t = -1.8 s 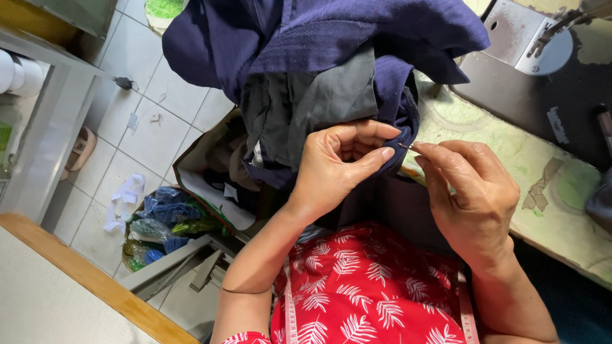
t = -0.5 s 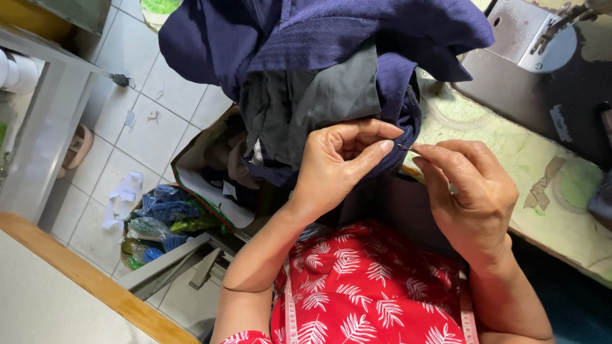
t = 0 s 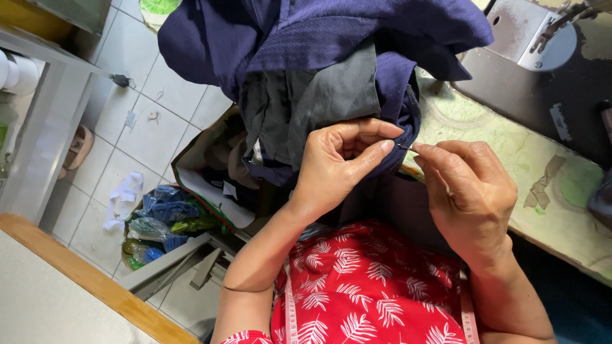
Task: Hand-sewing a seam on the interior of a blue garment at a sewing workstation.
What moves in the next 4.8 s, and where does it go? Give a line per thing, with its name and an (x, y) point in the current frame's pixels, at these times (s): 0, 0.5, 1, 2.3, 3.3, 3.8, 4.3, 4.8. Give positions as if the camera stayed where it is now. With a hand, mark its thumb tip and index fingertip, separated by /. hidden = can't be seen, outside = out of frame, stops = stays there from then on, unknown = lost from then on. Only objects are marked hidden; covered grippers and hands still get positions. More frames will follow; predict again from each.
red-handled seam ripper: (410, 149) (409, 151) hidden hidden (531, 161) (531, 161) (531, 161) (528, 152)
left hand: (392, 146)/(399, 135) (393, 147)/(399, 139) (389, 153)/(398, 148) (391, 158)/(383, 157) (366, 159)/(366, 152) (357, 161)/(362, 152) (359, 168)/(366, 160) (371, 167)/(367, 163)
right hand: (423, 154)/(420, 148) (420, 156)/(417, 149) (414, 157)/(415, 154) (523, 124)/(547, 130) (396, 149)/(392, 130) (407, 160)/(412, 154) (392, 182)/(397, 172) (519, 150)/(530, 133)

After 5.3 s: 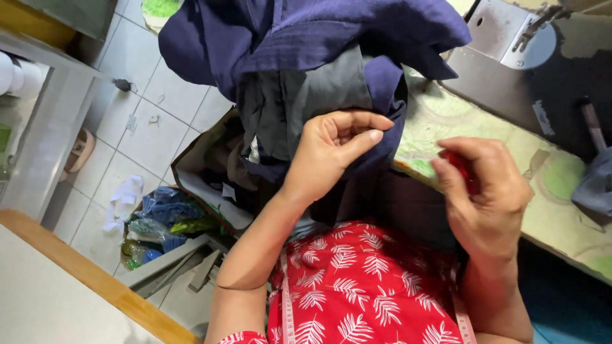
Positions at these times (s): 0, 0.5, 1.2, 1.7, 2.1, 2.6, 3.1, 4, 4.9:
red-handled seam ripper: (455, 164) (428, 176) (428, 177) (426, 175) (425, 174) (425, 172) (414, 176) (430, 189) (428, 196)
left hand: (380, 134)/(388, 126) (379, 142)/(385, 127) (381, 143)/(386, 128) (383, 142)/(387, 128) (384, 150)/(387, 137) (371, 153)/(368, 145) (374, 155)/(371, 150) (383, 164)/(382, 152) (359, 157)/(361, 148)
right hand: (455, 154)/(450, 143) (412, 166)/(406, 152) (411, 167)/(405, 152) (410, 166)/(403, 152) (406, 164)/(400, 156) (399, 164)/(404, 159) (391, 163)/(397, 167) (398, 168)/(402, 172) (383, 190)/(387, 178)

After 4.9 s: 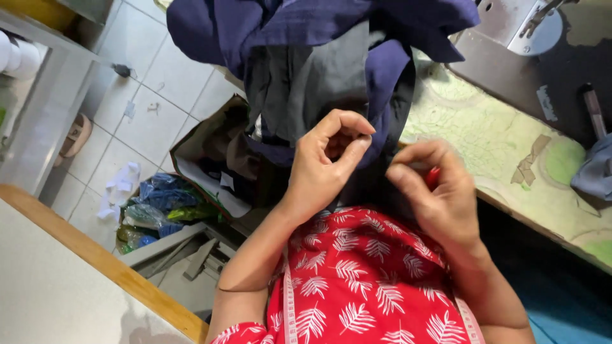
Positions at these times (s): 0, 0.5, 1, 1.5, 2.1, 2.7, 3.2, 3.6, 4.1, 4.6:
red-handled seam ripper: (433, 176) (423, 167) (430, 161) (427, 165) (422, 168) (425, 154) (390, 187) (418, 156) (416, 149) (419, 146)
left hand: (367, 135)/(369, 125) (376, 141)/(379, 130) (380, 138)/(381, 127) (376, 139)/(376, 130) (381, 137)/(378, 125) (380, 130)/(379, 114) (336, 95)/(336, 100) (353, 145)/(347, 130) (350, 142)/(350, 127) (367, 133)/(365, 129)
right hand: (388, 172)/(393, 159) (384, 152)/(390, 148) (405, 145)/(406, 148) (389, 155)/(399, 141) (390, 152)/(394, 149) (401, 139)/(402, 139) (370, 178)/(368, 178) (381, 148)/(384, 140) (388, 146)/(388, 145) (394, 139)/(403, 120)

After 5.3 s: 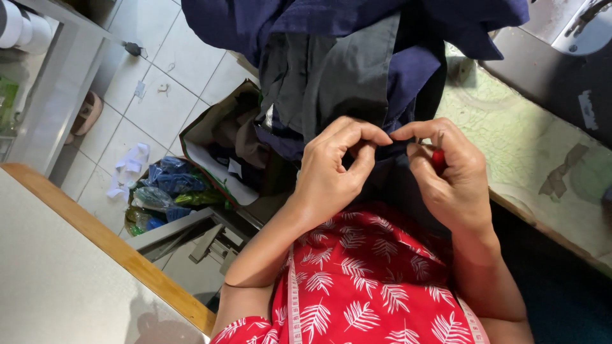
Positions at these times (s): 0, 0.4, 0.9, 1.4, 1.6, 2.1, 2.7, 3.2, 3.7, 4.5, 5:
red-handled seam ripper: (438, 157) (435, 162) (441, 156) (455, 152) (450, 151) (468, 147) (427, 148) (426, 149) (447, 159) (462, 132) (425, 153)
left hand: (375, 140)/(386, 142) (365, 130)/(382, 129) (373, 145)/(385, 138) (389, 144)/(394, 137) (391, 144)/(398, 134) (414, 137)/(413, 133) (409, 137)/(412, 130) (409, 137)/(413, 129) (408, 137)/(408, 128) (399, 141)/(407, 140) (404, 144)/(408, 140)
right hand: (413, 146)/(402, 133) (408, 151)/(395, 145) (411, 148)/(399, 140) (422, 141)/(418, 134) (404, 144)/(421, 128) (426, 141)/(441, 129) (436, 168)/(432, 146) (434, 165)/(429, 142) (442, 150)/(441, 138) (430, 130)/(451, 122) (433, 169)/(429, 152)

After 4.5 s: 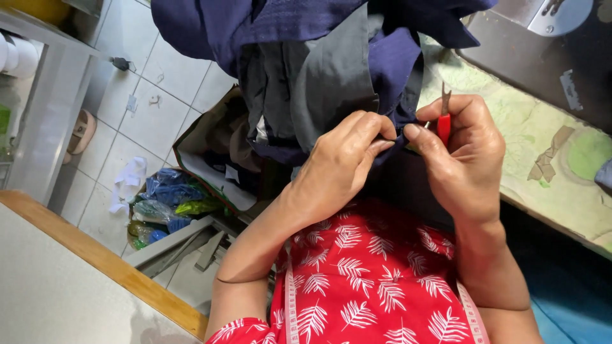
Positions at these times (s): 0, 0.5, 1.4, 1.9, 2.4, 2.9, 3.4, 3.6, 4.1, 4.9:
navy blue trousers with gray pocket lining: (321, 50) (322, 51) (323, 51) (324, 65) (324, 68) (322, 64) (298, 40) (285, 17) outside outside
red-handled seam ripper: (444, 126) (409, 150) (403, 144) (459, 147) (436, 140) (520, 107) (529, 116) (533, 121) (543, 131) (543, 131)
left hand: (380, 141)/(387, 140) (386, 144)/(388, 139) (385, 142)/(387, 136) (392, 152)/(393, 149) (384, 152)/(387, 151) (369, 159)/(362, 138) (326, 156)/(292, 120) (242, 141)/(261, 112) unknown
right hand: (412, 127)/(432, 117) (418, 165)/(413, 149) (405, 158)/(403, 149) (444, 140)/(438, 135) (408, 141)/(425, 129) (526, 105)/(515, 73) (357, 8)/(327, 9) outside outside outside

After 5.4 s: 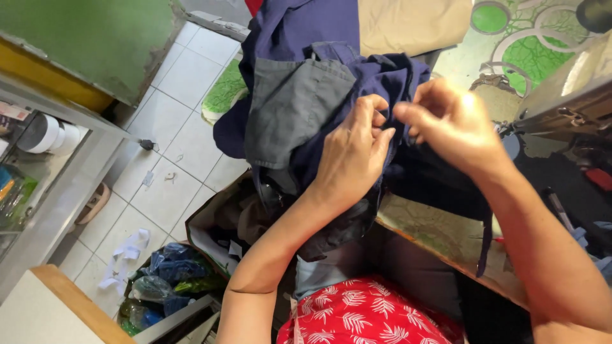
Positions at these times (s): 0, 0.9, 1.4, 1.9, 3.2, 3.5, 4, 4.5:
navy blue trousers with gray pocket lining: (323, 115) (335, 107) (335, 105) (331, 103) (330, 115) (335, 119) (338, 119) (341, 117)
left hand: (390, 132)/(383, 109) (405, 102)/(402, 103) (407, 109)/(395, 115) (392, 100)/(392, 99) (394, 137)/(411, 121) (400, 150)/(407, 146) (407, 162)/(407, 142) (412, 163)/(423, 159)
right hand: (409, 103)/(411, 104) (409, 114)/(410, 110) (403, 115)/(404, 118) (416, 107)/(421, 102) (420, 111)/(423, 118) (431, 127)/(432, 129) (419, 163)/(423, 155) (424, 155)/(425, 151)

